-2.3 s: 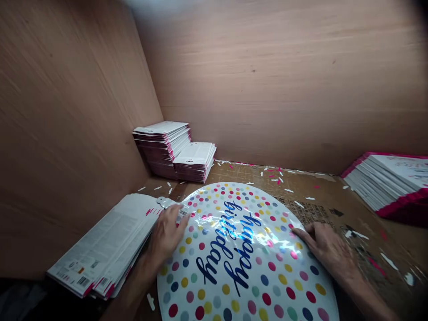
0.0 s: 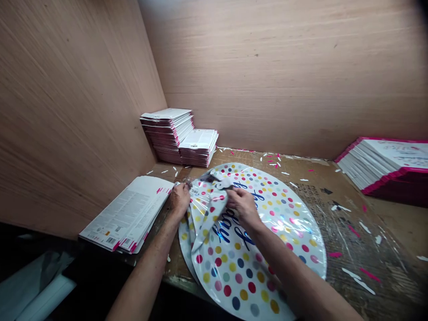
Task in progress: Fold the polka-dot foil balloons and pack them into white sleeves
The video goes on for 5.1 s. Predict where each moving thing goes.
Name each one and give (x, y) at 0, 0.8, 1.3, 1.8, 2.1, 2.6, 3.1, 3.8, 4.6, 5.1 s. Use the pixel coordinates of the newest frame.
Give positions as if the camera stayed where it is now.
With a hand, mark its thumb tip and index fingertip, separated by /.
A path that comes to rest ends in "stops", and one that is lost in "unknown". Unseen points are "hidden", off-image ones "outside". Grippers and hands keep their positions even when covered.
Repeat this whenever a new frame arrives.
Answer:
polka-dot foil balloon: (254, 227) (251, 231) (246, 220) (253, 222) (250, 228) (247, 227) (268, 229) (255, 222) (257, 201) (258, 207)
left hand: (187, 186)/(190, 189) outside (238, 164)/(237, 164) (215, 169)/(223, 166) (267, 199)/(254, 183) (231, 237)/(217, 215) (258, 232)/(240, 239) (241, 227)/(231, 211) (235, 176)/(245, 186) (248, 187)/(250, 185)
right hand: (227, 192)/(228, 195) (233, 186)/(236, 192) (265, 197)/(265, 212) (262, 197)/(251, 197) (333, 229)/(319, 219) (247, 181)/(246, 174) outside/(198, 302) (313, 260)/(303, 236) (300, 223)/(293, 228) (292, 204)/(301, 223)

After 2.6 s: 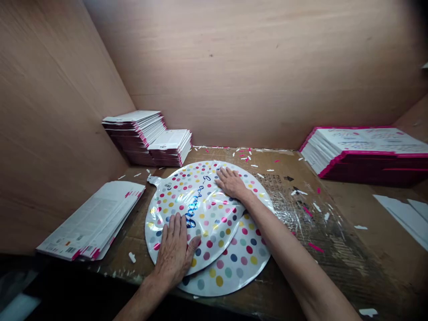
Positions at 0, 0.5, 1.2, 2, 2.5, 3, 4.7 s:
polka-dot foil balloon: (214, 223) (219, 221) (215, 217) (218, 197) (219, 203) (232, 192) (246, 202)
left hand: (196, 234)/(185, 215) (205, 226)/(193, 234) (201, 223)/(195, 209) (196, 175)/(210, 183) (208, 184)/(215, 183) (201, 186)/(201, 186) (228, 203)/(227, 183)
right hand: (216, 179)/(216, 172) (159, 315)/(148, 300) (264, 244)/(253, 224) (252, 213)/(250, 218) (247, 196)/(257, 213) (256, 190)/(257, 198) unknown

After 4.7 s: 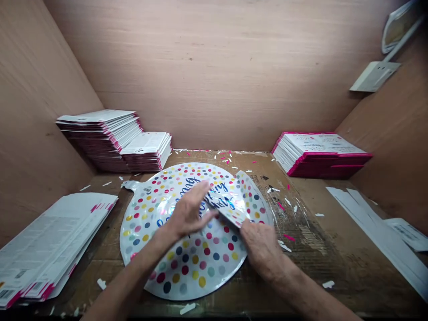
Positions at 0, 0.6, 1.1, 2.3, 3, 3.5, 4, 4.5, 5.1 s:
polka-dot foil balloon: (231, 203) (189, 243) (184, 221) (186, 218) (187, 244) (218, 268) (224, 269) outside (220, 255)
white printed sleeve: (50, 241) (50, 241) (50, 241) (50, 241) (50, 241) (44, 244) (46, 234) (192, 223) (189, 210)
left hand: (213, 207)/(211, 186) (163, 265)/(176, 254) (165, 237)/(162, 220) (169, 229)/(161, 220) (171, 225)/(166, 214) (70, 245)/(66, 244) (59, 242)/(69, 243) (187, 235)/(189, 229) (188, 233)/(190, 238)

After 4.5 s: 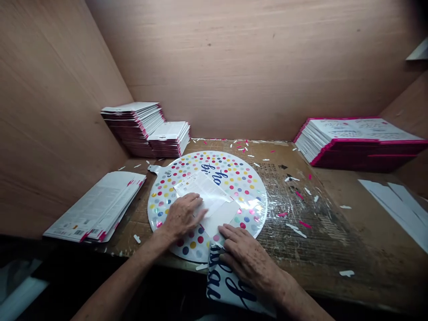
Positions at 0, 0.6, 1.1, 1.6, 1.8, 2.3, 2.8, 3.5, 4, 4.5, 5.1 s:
polka-dot foil balloon: (231, 281) (230, 228) (227, 225) (223, 219) (220, 213) (218, 239) (215, 229) hidden hidden hidden hidden
white printed sleeve: (206, 202) (204, 190) (204, 186) (200, 185) (198, 185) (204, 197) (222, 206) (249, 233) (241, 220) (249, 240) (252, 239)
right hand: (223, 256)/(223, 255) (230, 214)/(228, 205) (227, 200)/(234, 212) (230, 194)/(231, 199) (220, 227)/(234, 196) (226, 248)/(214, 233) (216, 239)/(209, 227) (258, 266)/(247, 251) (246, 262)/(240, 255) (258, 261)/(253, 257) (275, 312)/(281, 298)

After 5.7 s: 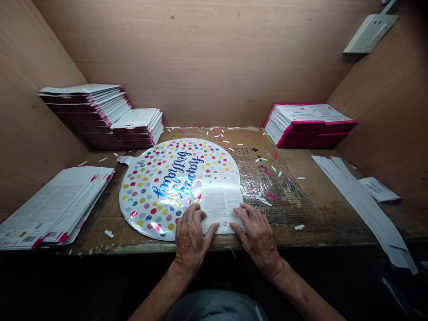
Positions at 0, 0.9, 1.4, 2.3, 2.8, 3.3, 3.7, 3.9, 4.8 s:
white printed sleeve: (221, 203) (177, 180) (128, 124) (135, 117) stops
polka-dot foil balloon: (179, 183) (179, 183) (179, 182) (207, 186) (198, 185) (201, 188) (203, 190) (204, 193) (204, 205)
left hand: (213, 223)/(207, 221) (163, 196)/(167, 196) (116, 127)/(111, 133) (116, 124)/(116, 131) (174, 207)/(165, 187) (135, 207)/(140, 203) (139, 174)/(130, 172) (141, 174)/(138, 173) (140, 261)/(130, 271)
right hand: (232, 229)/(232, 220) (176, 205)/(177, 208) (209, 180)/(209, 179) (240, 164)/(247, 170) (137, 188)/(146, 185) unknown

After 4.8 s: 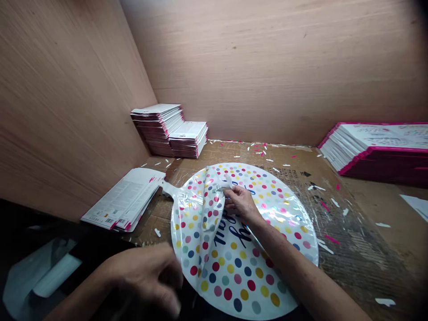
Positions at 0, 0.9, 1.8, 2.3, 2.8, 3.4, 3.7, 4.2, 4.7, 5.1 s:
polka-dot foil balloon: (247, 227) (245, 228) (249, 212) (253, 213) (269, 215) (258, 220) (254, 226) (256, 229) (261, 229) (255, 233)
polka-dot foil balloon: (187, 218) (194, 217) (209, 213) stops
left hand: (189, 271)/(178, 275) (201, 180)/(195, 179) (227, 235)/(215, 243) (247, 245)/(227, 247) (275, 217)/(256, 220) (239, 247)/(228, 252) (244, 278)/(230, 269) (239, 275)/(226, 268) (231, 252)/(220, 250) (265, 221)/(257, 194)
right hand: (222, 188)/(225, 194) (296, 201)/(302, 207) (255, 199)/(253, 186) (266, 200)/(263, 188) (228, 268)/(224, 242) (315, 246)/(316, 229) (306, 248)/(287, 231) (226, 206)/(223, 192) (288, 277)/(294, 249) (296, 266)/(274, 244)

